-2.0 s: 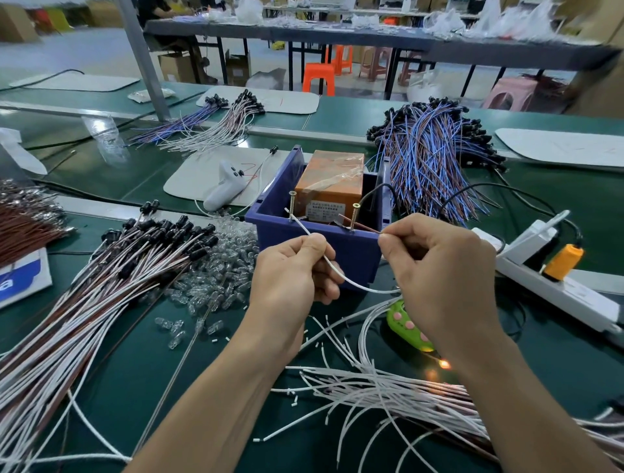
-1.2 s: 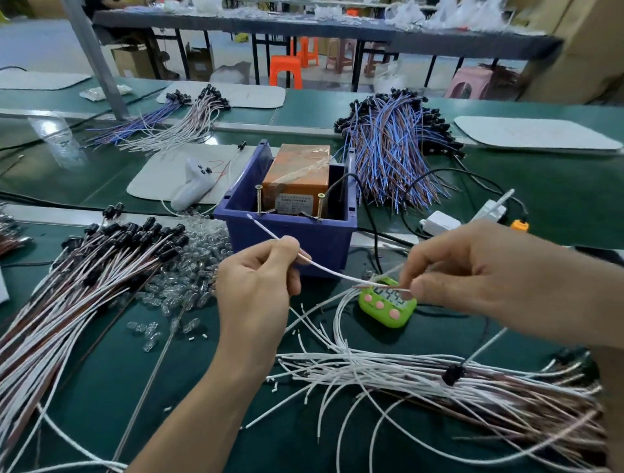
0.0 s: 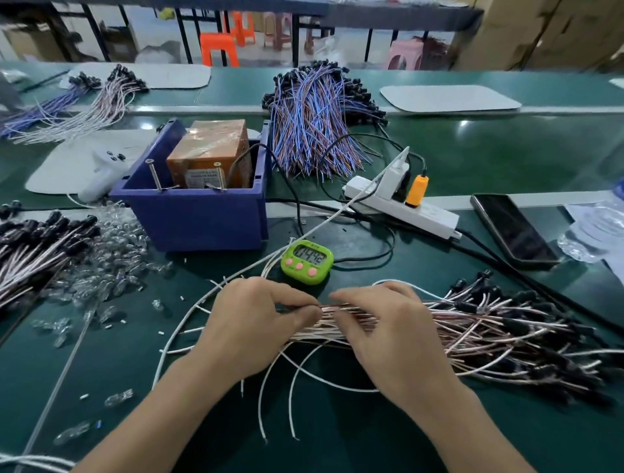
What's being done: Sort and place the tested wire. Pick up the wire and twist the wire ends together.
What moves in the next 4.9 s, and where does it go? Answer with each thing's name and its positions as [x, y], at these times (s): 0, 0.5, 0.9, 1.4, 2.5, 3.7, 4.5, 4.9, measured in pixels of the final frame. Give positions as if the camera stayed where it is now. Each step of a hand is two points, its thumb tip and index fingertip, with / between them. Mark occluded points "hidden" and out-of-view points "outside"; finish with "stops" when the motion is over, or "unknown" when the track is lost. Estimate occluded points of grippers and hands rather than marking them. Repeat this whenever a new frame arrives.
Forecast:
white and brown wire pair with black socket: [336, 304] [359, 275] [388, 298] hidden hidden hidden hidden hidden
left hand: [321, 311]/[332, 298] [301, 285]/[303, 270] [306, 305]/[313, 294] [317, 319]/[336, 308] [105, 252]/[129, 243] outside outside outside
right hand: [339, 311]/[331, 294] [410, 282]/[395, 262] [480, 294]/[472, 287] [384, 426]/[341, 293] [97, 301]/[88, 301] outside outside outside

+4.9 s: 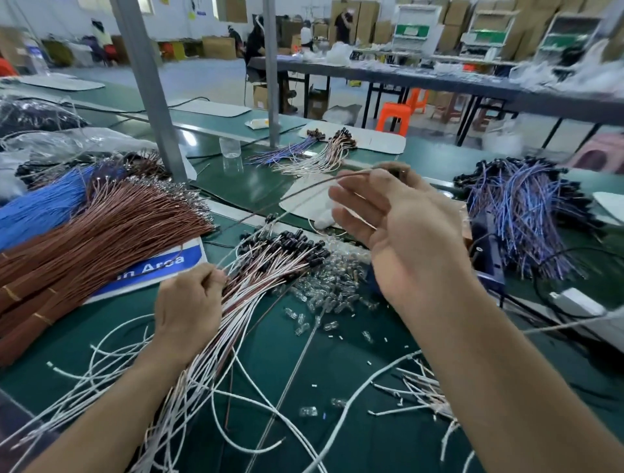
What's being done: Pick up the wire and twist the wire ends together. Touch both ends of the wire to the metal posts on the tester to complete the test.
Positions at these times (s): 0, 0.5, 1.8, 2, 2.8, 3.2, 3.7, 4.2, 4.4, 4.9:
white and brown wire pair with black socket: [278, 216] [426, 310] [475, 331] [526, 355] [483, 341] [497, 345] [490, 346] [494, 349] [516, 333] [530, 332]
left hand: [221, 267]/[227, 275] [200, 278]/[214, 235] [438, 309]/[433, 313] [526, 354]/[531, 354] [464, 337]/[466, 328] [446, 354]/[460, 367] [482, 340]/[476, 334] [471, 327]/[485, 321] [439, 316]/[452, 308] [455, 306]/[433, 286]
right hand: [372, 175]/[363, 167] [596, 322]/[583, 309] [581, 418]/[561, 393] [556, 378]/[538, 351] [499, 347]/[488, 358] [518, 346]/[514, 344] [496, 362]/[493, 363] [489, 354]/[486, 358] [524, 347]/[528, 346] [518, 347]/[525, 346]

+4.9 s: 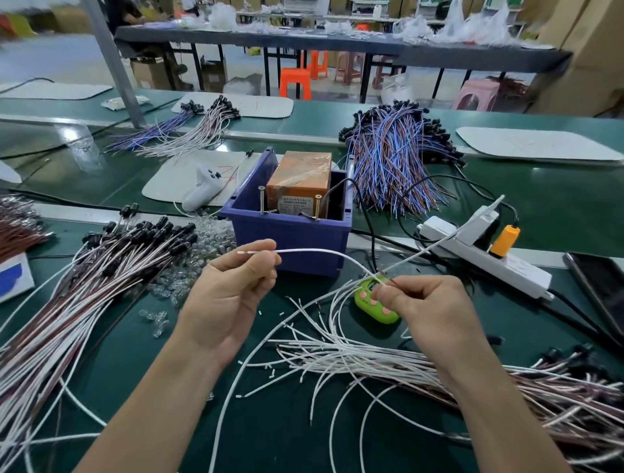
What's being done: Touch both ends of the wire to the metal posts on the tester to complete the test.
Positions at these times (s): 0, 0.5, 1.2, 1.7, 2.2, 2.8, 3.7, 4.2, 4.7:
white and brown wire pair with black socket: [366, 268] [334, 318] [314, 304] [295, 307] [293, 312] [290, 302] [297, 292] [299, 295] [379, 301]
left hand: [275, 263]/[273, 246] [261, 247]/[271, 244] [240, 241]/[232, 244] [252, 210]/[249, 197] [236, 221]/[235, 207] [229, 216]/[234, 212] [230, 214]/[232, 209] [227, 219]/[231, 213] [266, 239]/[279, 242]
right hand: [369, 285]/[369, 282] [342, 330]/[344, 337] [350, 297]/[345, 301] [327, 246]/[319, 238] [333, 237]/[328, 239] [333, 233]/[328, 238] [342, 221]/[346, 230] [340, 224]/[345, 231] [427, 271]/[436, 302]

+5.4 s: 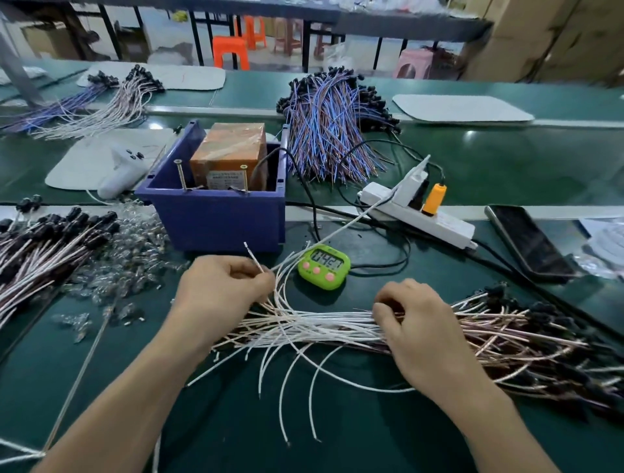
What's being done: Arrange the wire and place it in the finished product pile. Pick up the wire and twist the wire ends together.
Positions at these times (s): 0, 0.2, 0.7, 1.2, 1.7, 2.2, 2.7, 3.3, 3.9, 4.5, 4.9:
white and brown wire pair with black socket: hidden hidden hidden hidden hidden outside [163, 251] [298, 196] [290, 212] [290, 209] [285, 205]
left hand: [273, 276]/[277, 272] [244, 258]/[243, 262] [195, 226]/[198, 231] [4, 306]/[5, 267] [33, 297]/outside outside outside [204, 257]/[216, 253] [241, 282]/[246, 282] [250, 281]/[244, 243] [253, 277]/[254, 274]
right hand: [375, 305]/[377, 317] [375, 301]/[381, 317] [247, 275]/[232, 288] [75, 275]/[43, 270] [58, 240]/[19, 243] outside [293, 254]/[288, 261] [353, 280]/[339, 282] [336, 296]/[335, 299] [339, 294]/[335, 296] [354, 268]/[346, 258]

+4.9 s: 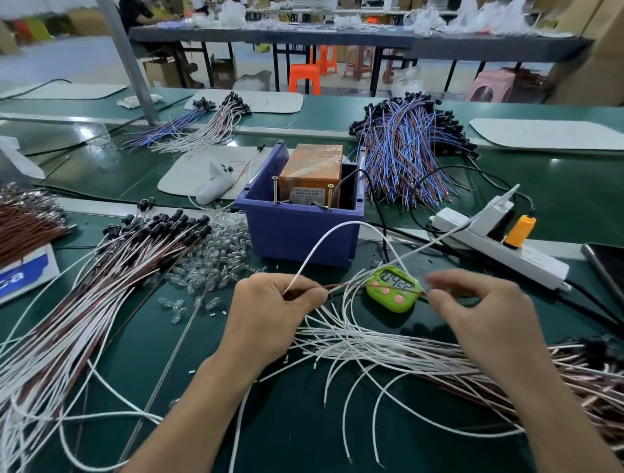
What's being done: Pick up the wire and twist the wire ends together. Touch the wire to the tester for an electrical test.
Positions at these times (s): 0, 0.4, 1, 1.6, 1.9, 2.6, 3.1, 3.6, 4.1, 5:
white and brown wire pair with black socket: [363, 224] [369, 226] [363, 238] [371, 287] [369, 287] [348, 281] [335, 280] stops
left hand: [325, 289]/[328, 287] [334, 295]/[335, 294] [329, 306]/[319, 318] [305, 277]/[305, 266] [294, 268]/[294, 250] [284, 244]/[297, 251] [279, 234]/[295, 246] [283, 225]/[302, 240] [288, 225]/[305, 241] [276, 224]/[292, 237]
right hand: [426, 294]/[420, 283] [335, 286]/[329, 289] [333, 277]/[329, 285] [381, 264]/[383, 284] [377, 265]/[376, 283] [355, 247]/[347, 246] [341, 219]/[344, 219] [340, 216]/[346, 220] [345, 210]/[351, 216] [349, 208]/[357, 215]

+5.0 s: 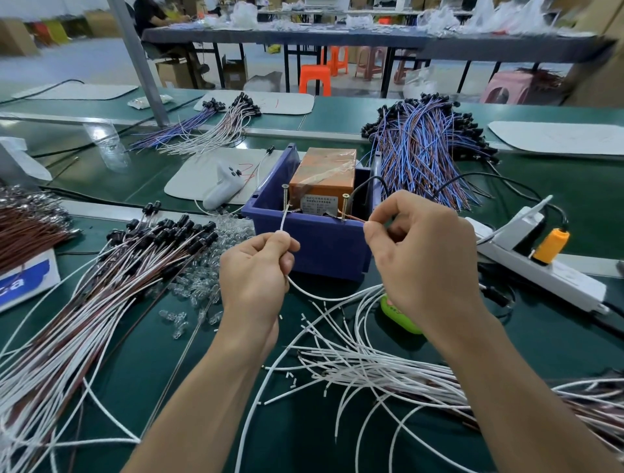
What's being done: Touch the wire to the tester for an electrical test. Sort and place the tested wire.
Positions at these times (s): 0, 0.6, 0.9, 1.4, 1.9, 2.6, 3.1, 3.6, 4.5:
white and brown wire pair with black socket: [351, 297] [352, 299] [352, 298] [353, 298] [356, 306] [447, 359] [427, 368] hidden hidden
left hand: [285, 234]/[302, 250] [285, 240]/[303, 253] [285, 240]/[302, 253] [304, 248]/[314, 264] [305, 241]/[318, 236] [338, 289]/[344, 305] [346, 300]/[325, 328] [327, 282]/[304, 328] [61, 332]/[88, 327]
right hand: [366, 220]/[374, 228] [368, 218]/[375, 227] [367, 218]/[375, 228] [351, 231]/[354, 243] [338, 311]/[343, 323] [495, 373]/[491, 382] [450, 440]/[435, 343] [454, 403]/[450, 371] [156, 314]/[148, 320]

